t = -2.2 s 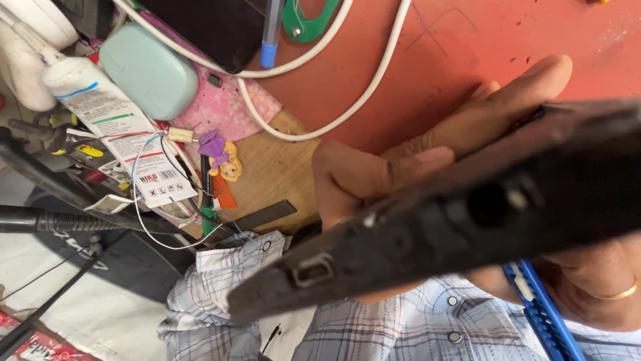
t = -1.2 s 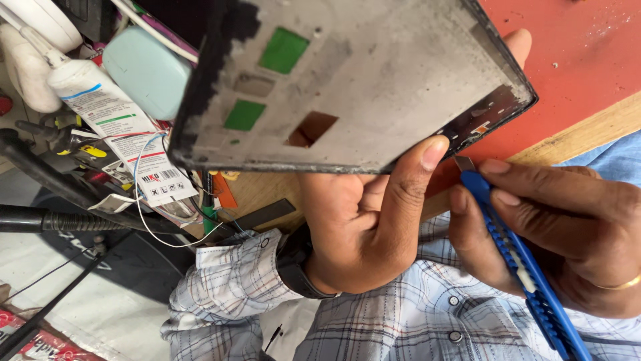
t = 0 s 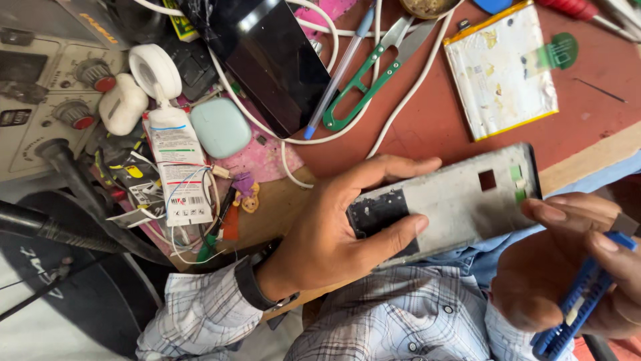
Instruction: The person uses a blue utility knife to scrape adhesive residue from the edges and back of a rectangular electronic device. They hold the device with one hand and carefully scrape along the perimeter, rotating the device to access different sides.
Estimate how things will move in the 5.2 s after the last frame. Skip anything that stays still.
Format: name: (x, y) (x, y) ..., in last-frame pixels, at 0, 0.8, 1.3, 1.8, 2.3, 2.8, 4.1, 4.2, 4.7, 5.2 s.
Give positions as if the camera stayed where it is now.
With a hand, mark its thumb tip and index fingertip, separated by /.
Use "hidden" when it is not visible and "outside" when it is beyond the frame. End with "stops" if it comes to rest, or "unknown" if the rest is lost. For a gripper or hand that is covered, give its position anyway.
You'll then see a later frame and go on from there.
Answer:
black and grey phone frame: (446, 208) (449, 215) (394, 210) (394, 183) (432, 185) (456, 195) (448, 196) (446, 195) stops
blue utility knife: (581, 296) (576, 288) (501, 270) (500, 270) (508, 309) (531, 312) (478, 325) (484, 312) (490, 304) (479, 307)
left hand: (424, 226)/(430, 165) (412, 229)/(416, 175) (345, 206)/(401, 150) (391, 215)/(369, 160) (395, 223)/(410, 158) (405, 228)/(434, 159) (403, 231)/(427, 160) (400, 230)/(426, 162) (398, 225)/(424, 167) (396, 227)/(423, 167)
right hand: (519, 237)/(563, 224) (509, 242)/(566, 208) (453, 221)/(494, 199) (488, 313)/(492, 207) (471, 265)/(488, 260) (502, 272)/(525, 263) (447, 254)/(466, 235) (440, 252)/(458, 238) (445, 251)/(461, 241) (443, 256)/(460, 250)

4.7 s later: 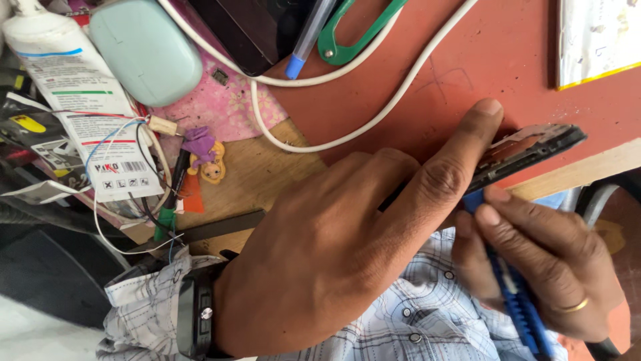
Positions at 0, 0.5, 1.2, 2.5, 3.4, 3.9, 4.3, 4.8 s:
black and grey phone frame: (496, 168) (492, 163) (485, 159) hidden hidden hidden hidden hidden
blue utility knife: (511, 286) (491, 281) (493, 281) (451, 319) (511, 271) (473, 324) (479, 321) (495, 299)
left hand: (417, 201)/(474, 127) (412, 201)/(472, 128) (399, 205)/(464, 129) unknown
right hand: (459, 220)/(485, 213) (453, 221)/(477, 219) (446, 216)/(469, 213) (427, 254)/(422, 234) (485, 240)/(510, 232) (410, 231)/(425, 215) (414, 232)/(429, 209) (453, 244)/(473, 229)

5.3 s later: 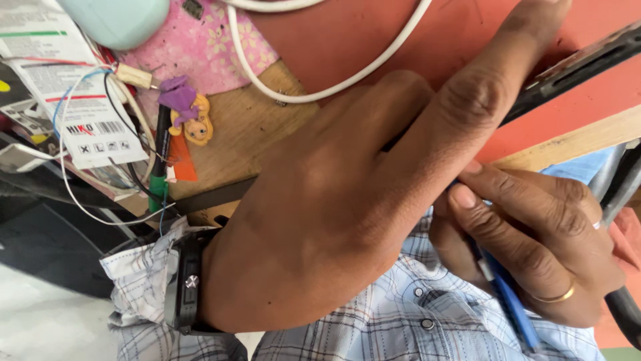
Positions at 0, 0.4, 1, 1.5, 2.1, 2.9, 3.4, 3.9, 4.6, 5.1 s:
black and grey phone frame: hidden hidden hidden hidden (493, 107) (488, 119) (474, 125) (476, 115) (471, 139) (475, 107)
blue utility knife: (494, 279) (508, 274) (526, 261) (575, 232) (593, 231) (612, 227) (583, 229) (614, 222) outside outside
right hand: (453, 195)/(469, 167) (464, 203)/(497, 181) (495, 204)/(518, 181) (522, 139)/(536, 103) (543, 129)/(581, 102) (551, 139)/(571, 98) (547, 152)/(572, 117) (544, 122)/(572, 84) (638, 157)/outside outside

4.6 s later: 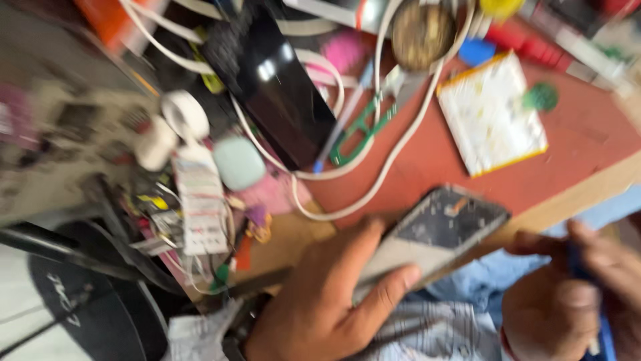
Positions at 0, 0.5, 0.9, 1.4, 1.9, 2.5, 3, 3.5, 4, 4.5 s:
black and grey phone frame: (421, 246) (411, 226) (411, 218) (438, 219) (450, 219) (447, 214) (435, 212) (446, 215) stops
blue utility knife: (593, 306) (590, 312) (602, 323) (490, 338) (461, 356) (478, 333) (477, 335) (471, 338) (471, 339) (464, 335)
left hand: (417, 273)/(397, 220) (398, 256)/(387, 209) (397, 240)/(399, 182) (400, 253)/(421, 200) (404, 259)/(429, 205) (403, 257)/(423, 197) (399, 249)/(411, 196) (404, 269)/(420, 199) (401, 265)/(419, 204) (399, 267)/(416, 201)
right hand: (564, 270)/(569, 260) (612, 318)/(602, 259) (638, 345)/(636, 276) (454, 284)/(459, 281) (415, 306)/(429, 280) (445, 286)/(469, 292) (442, 297)/(469, 295) (444, 284)/(465, 284) (432, 292)/(451, 291) (426, 277)/(453, 287)

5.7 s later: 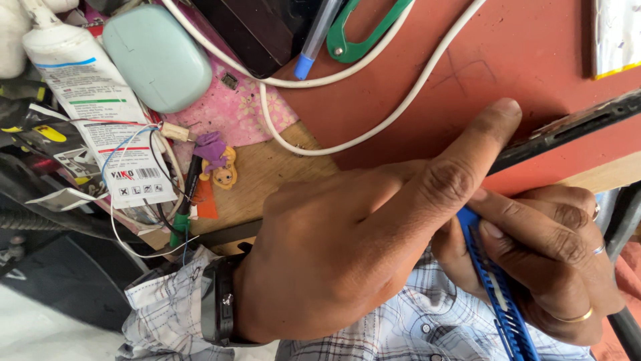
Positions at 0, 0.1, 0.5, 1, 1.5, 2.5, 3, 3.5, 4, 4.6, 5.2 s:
blue utility knife: (494, 286) (494, 287) (491, 289) (493, 289) (492, 289) (500, 292) (503, 287) (501, 290) (484, 301) (468, 312) (465, 321)
left hand: (426, 218)/(482, 136) (425, 219)/(483, 137) (423, 214)/(482, 147) (420, 204)/(481, 137) (417, 194)/(481, 134) (411, 202)/(477, 131) (408, 201)/(479, 131) (424, 208)/(480, 131) (433, 206)/(489, 133) (447, 197)/(509, 116) (448, 192)/(506, 111)
right hand: (451, 225)/(486, 239) (447, 225)/(475, 233) (434, 232)/(481, 242) (460, 238)/(489, 240) (437, 231)/(488, 245) (437, 238)/(481, 239) (436, 240)/(474, 229) (453, 246)/(481, 234) (426, 249)/(465, 242) (401, 260)/(439, 250) (427, 268)/(450, 265)

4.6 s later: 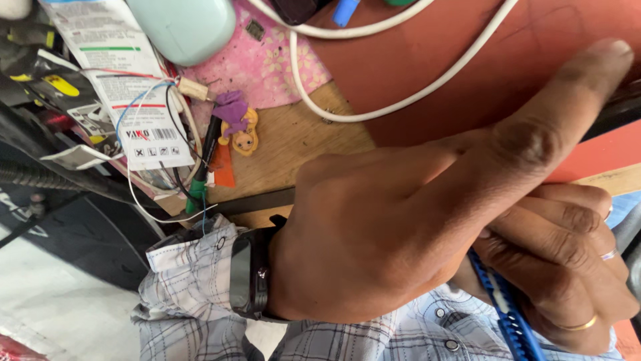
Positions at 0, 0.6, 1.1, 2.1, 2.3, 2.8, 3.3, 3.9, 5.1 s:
black and grey phone frame: (613, 116) (590, 120) (585, 119) (584, 132) (586, 133) (590, 125) (591, 124) (599, 123) (582, 119)
blue utility knife: (500, 301) (488, 309) (501, 312) (509, 337) (511, 336) (510, 339) (511, 337) (565, 301) (577, 276)
left hand: (491, 176)/(597, 78) (492, 171)/(595, 71) (491, 166)/(585, 63) (496, 158)/(575, 56) (496, 159)/(577, 57) (499, 158)/(579, 55) (507, 155)/(584, 53) (503, 160)/(580, 56) (464, 176)/(508, 95)
right hand: (428, 242)/(471, 233) (450, 252)/(476, 250) (455, 260)/(476, 245) (458, 280)/(466, 249) (454, 281)/(465, 249) (450, 283)/(463, 250) (440, 269)/(460, 251) (492, 225)/(520, 213) (567, 209)/(564, 176)

